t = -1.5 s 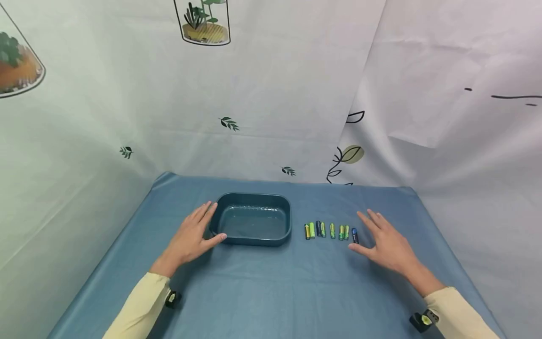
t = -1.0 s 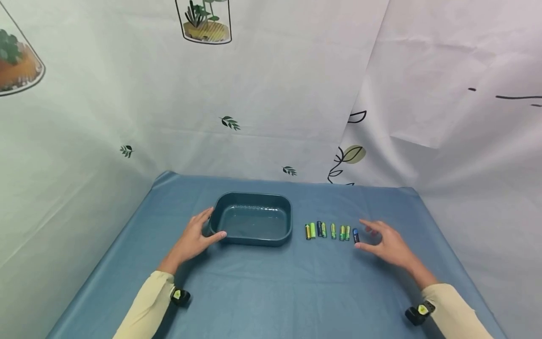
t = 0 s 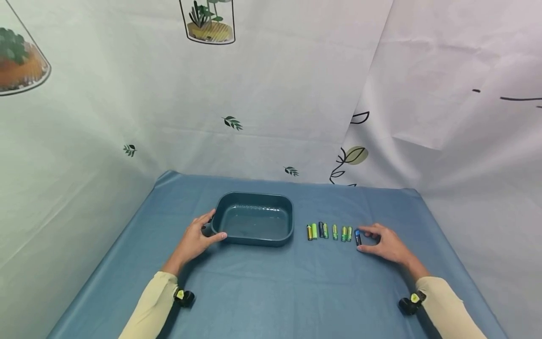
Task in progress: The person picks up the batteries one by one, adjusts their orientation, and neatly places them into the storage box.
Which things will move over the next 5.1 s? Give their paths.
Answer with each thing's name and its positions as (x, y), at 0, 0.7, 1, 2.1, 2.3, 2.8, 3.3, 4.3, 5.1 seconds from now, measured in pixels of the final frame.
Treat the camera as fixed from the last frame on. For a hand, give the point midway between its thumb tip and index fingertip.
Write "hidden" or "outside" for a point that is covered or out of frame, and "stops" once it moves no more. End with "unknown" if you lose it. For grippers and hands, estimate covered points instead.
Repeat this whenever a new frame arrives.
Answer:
blue and black battery: (358, 237) (359, 236) (357, 230) (307, 197) (294, 196) (269, 195) (247, 197) (231, 208) (228, 214)
right hand: (356, 241) (358, 240) (355, 233) (303, 201) (290, 200) (265, 198) (242, 200) (224, 211) (222, 217)

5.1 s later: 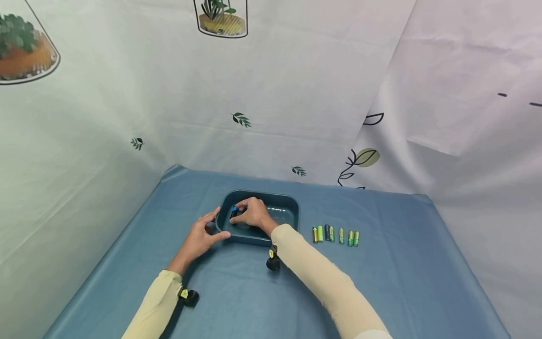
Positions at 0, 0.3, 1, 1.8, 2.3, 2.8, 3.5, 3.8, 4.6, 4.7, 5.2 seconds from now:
right hand: (227, 215) (227, 216) (227, 217) (238, 210) (276, 208) (329, 216) (356, 235) stops

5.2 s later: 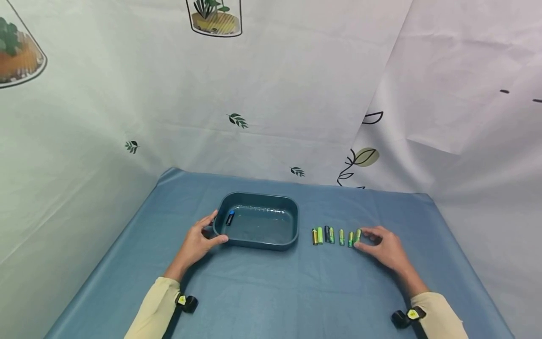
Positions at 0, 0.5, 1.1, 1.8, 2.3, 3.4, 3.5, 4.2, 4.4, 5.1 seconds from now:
green and yellow battery: (358, 236) (346, 224) (322, 210) (285, 202) (265, 202) (240, 207) (240, 208) (236, 212) stops
right hand: (357, 239) (344, 228) (320, 214) (281, 205) (261, 205) (235, 210) (234, 211) (230, 215) stops

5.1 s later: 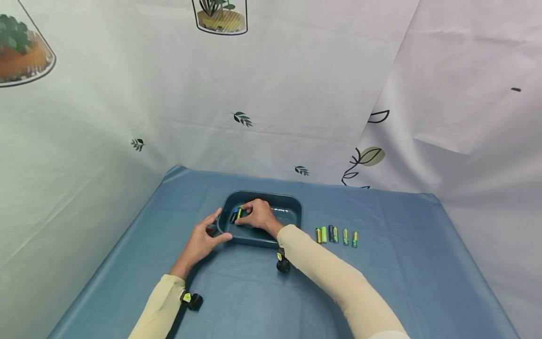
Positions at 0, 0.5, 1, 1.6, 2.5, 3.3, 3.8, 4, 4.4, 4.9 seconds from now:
green and yellow battery: (355, 239) (355, 239) (355, 239) (355, 239) (355, 239) (355, 239) (355, 239) (356, 239) (356, 237) (353, 227)
right hand: (232, 217) (232, 217) (237, 211) (278, 204) (355, 229) (355, 238) (354, 242) (353, 242) (354, 240) (351, 230)

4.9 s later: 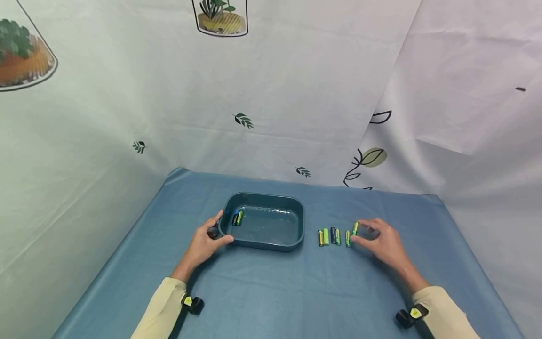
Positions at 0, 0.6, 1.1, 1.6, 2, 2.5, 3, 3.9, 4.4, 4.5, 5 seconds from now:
green and yellow battery: (355, 229) (336, 214) (317, 208) (298, 202) (283, 199) (268, 201) (259, 205) (248, 208) (245, 212) stops
right hand: (353, 232) (334, 217) (314, 212) (294, 205) (278, 202) (263, 205) (254, 208) (241, 212) (237, 216) stops

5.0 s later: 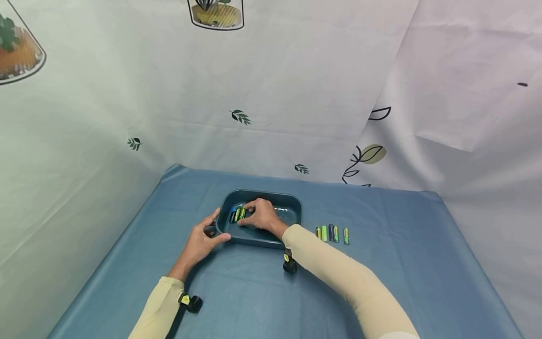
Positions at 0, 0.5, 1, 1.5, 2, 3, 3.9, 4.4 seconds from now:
right hand: (235, 217) (235, 217) (237, 213) (263, 202) (318, 204) (346, 232) (344, 240) (345, 238)

